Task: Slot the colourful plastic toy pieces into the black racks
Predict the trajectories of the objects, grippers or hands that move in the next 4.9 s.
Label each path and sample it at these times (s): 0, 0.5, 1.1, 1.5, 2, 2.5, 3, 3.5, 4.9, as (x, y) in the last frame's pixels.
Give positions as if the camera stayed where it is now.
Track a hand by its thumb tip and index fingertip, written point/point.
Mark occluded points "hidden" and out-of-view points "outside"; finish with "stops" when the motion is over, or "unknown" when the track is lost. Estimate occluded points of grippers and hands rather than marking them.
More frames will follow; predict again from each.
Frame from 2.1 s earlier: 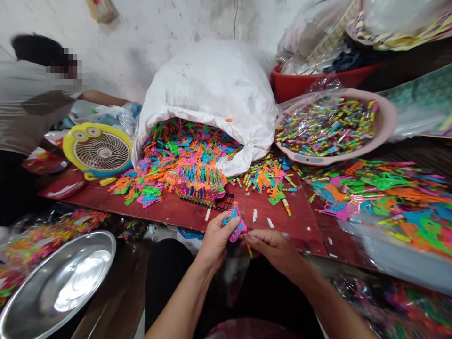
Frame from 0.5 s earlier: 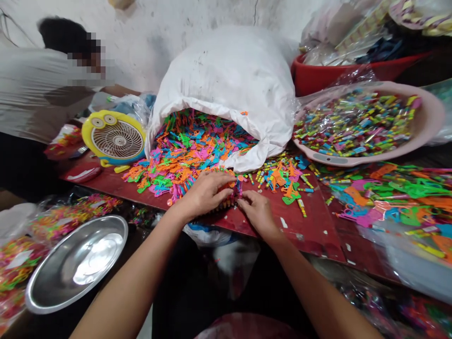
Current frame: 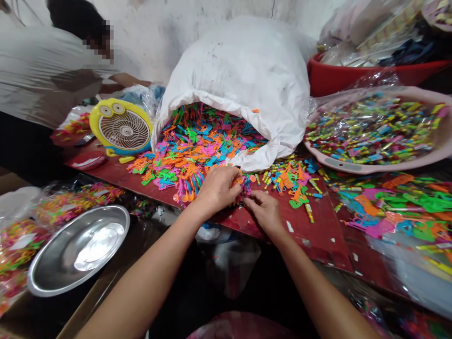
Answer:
black rack filled with colourful toy pieces: (205, 191) (209, 188) (228, 193) (224, 182) (209, 188) (196, 198) (196, 188) (201, 185) (200, 183)
pink and blue toy piece: (246, 186) (247, 189) (261, 180) (266, 186) stops
left hand: (238, 183)/(239, 184) (239, 182)/(245, 177) (246, 178)/(249, 177) (248, 186)/(243, 184) (219, 213)/(224, 209) (218, 214)/(206, 206) (218, 207)/(209, 198) stops
right hand: (246, 198)/(246, 203) (250, 196)/(251, 202) (264, 191)/(266, 197) (274, 186)/(275, 192) (234, 186)/(215, 174) (229, 192)/(215, 190) (229, 190)/(215, 185) (225, 194)/(219, 177) (224, 198)/(224, 199)

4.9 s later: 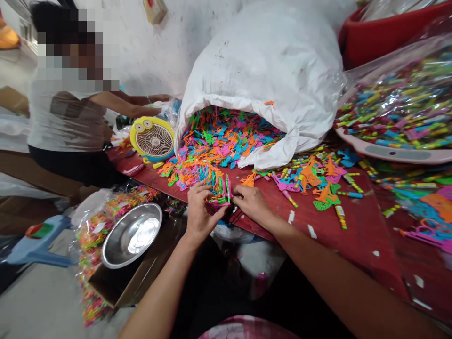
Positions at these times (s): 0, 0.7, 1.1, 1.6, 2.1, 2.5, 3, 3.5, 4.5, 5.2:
black rack filled with colourful toy pieces: (209, 184) (208, 182) (207, 182) (207, 181) (207, 182) (209, 182) (208, 182) (209, 181) (229, 186) (234, 184)
left hand: (226, 204)/(214, 196) (226, 205)/(214, 197) (227, 204)/(214, 198) (226, 205)/(214, 198) (224, 204)/(213, 198) (225, 200)/(217, 195) (225, 202)/(216, 188) (228, 199)/(213, 179) (243, 186)/(231, 176) (244, 180)/(232, 169)
right hand: (234, 198)/(235, 200) (229, 192)/(227, 182) (235, 191)/(239, 194) (227, 194)/(231, 190) (230, 195)/(229, 189) (231, 200)/(225, 192) (235, 213)/(236, 185) (233, 218)/(227, 197) (254, 209)/(245, 194) (257, 208)/(247, 201)

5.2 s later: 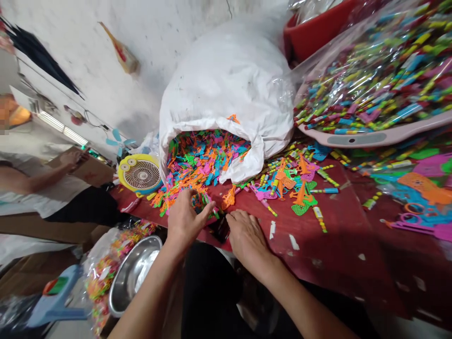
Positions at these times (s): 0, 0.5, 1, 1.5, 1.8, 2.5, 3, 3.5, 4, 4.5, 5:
black rack filled with colourful toy pieces: (205, 207) (209, 208) (201, 212) (198, 211) (213, 201) (212, 198) (205, 198) (202, 199) (200, 199) (208, 198) (210, 199)
left hand: (212, 201)/(200, 192) (210, 196)/(208, 191) (196, 210)/(190, 195) (208, 234)/(201, 227) (207, 216)/(207, 217) (215, 226)/(212, 227) stops
right hand: (233, 227)/(226, 220) (243, 205)/(237, 211) (224, 222)/(223, 222) (218, 231)/(221, 233) (219, 230)/(219, 234) (222, 227)/(218, 230) (200, 226)/(202, 218) (191, 217)/(197, 215) (189, 219)/(195, 214) (215, 231)/(210, 230) (220, 233)/(215, 228)

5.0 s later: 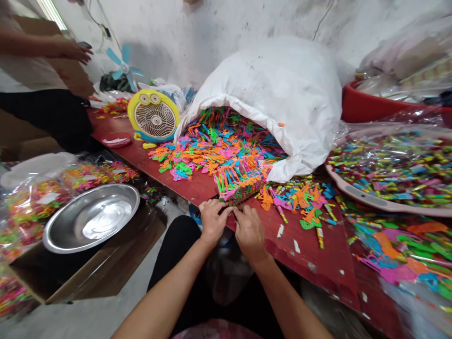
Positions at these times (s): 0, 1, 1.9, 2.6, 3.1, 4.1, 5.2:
black rack filled with colourful toy pieces: (239, 183) (254, 192) (253, 193) (251, 196) (247, 192) stops
green and pink toy piece: hidden hidden hidden (293, 232) (303, 234) (324, 221) hidden
left hand: (232, 207)/(230, 208) (268, 239)/(266, 223) (261, 232)/(264, 220) (259, 243)/(269, 235) (289, 244)/(303, 232) (318, 231)/(320, 217) (296, 243)/(289, 229)
right hand: (240, 215)/(232, 209) (266, 216)/(263, 220) (272, 210)/(272, 219) (335, 225)/(336, 218) (313, 248)/(306, 244) (332, 228)/(328, 227) (334, 214)/(328, 213)

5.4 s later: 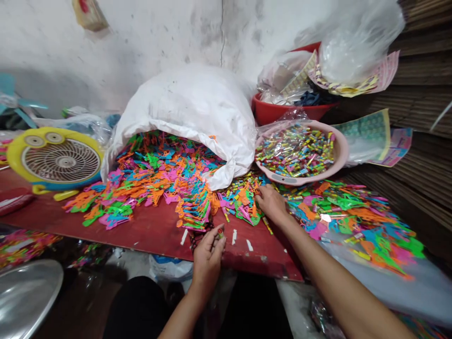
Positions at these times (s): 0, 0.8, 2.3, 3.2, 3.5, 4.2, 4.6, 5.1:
orange toy piece: (214, 202) (214, 202) (255, 263) (259, 239) (258, 239) (251, 241) (250, 239) (261, 243)
small yellow-green toy stick: (218, 236) (214, 238) (241, 248) (243, 245) (242, 246) hidden hidden (242, 247)
left hand: (223, 238)/(222, 226) (216, 241)/(217, 225) (250, 255)/(251, 259) (249, 248)/(251, 246) (249, 249)/(250, 246) (248, 251)/(249, 257) (247, 249)/(250, 251) (246, 249)/(249, 249)
right hand: (259, 194)/(257, 194) (221, 203)/(217, 203) (256, 258)/(244, 246) (259, 247)/(258, 246) (257, 247)/(257, 249) (254, 249)/(249, 249) (252, 249)/(248, 245) (260, 251)/(258, 251)

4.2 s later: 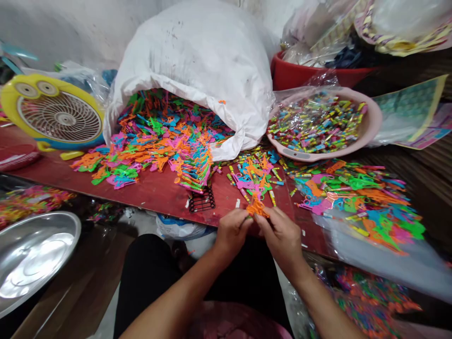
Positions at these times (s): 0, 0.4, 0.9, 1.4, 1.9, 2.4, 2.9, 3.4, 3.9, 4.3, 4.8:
orange toy piece: (257, 208) (257, 206) (268, 211) (263, 210) (259, 210) (256, 209) (248, 209) (243, 215) (235, 214) (231, 218) (218, 209)
small yellow-green toy stick: hidden hidden (247, 213) (247, 213) hidden hidden hidden (241, 246) (231, 240) (224, 236) (216, 231)
left hand: (253, 217)/(253, 223) (251, 216)/(254, 218) (251, 215)/(253, 216) (251, 215)/(253, 215) (250, 215)/(253, 215) (248, 216)/(252, 217) (252, 222)/(252, 217) (249, 232)/(252, 249) (237, 231)/(234, 244) (235, 239)/(234, 247) (231, 231)/(228, 224)
right hand: (261, 215)/(254, 215) (258, 215)/(254, 212) (266, 218)/(263, 218) (262, 218)/(259, 222) (260, 217)/(256, 217) (259, 219)/(252, 217) (267, 218)/(254, 212) (249, 214)/(249, 225) (240, 218)/(238, 230) (238, 220)/(238, 235) (226, 226)/(224, 217)

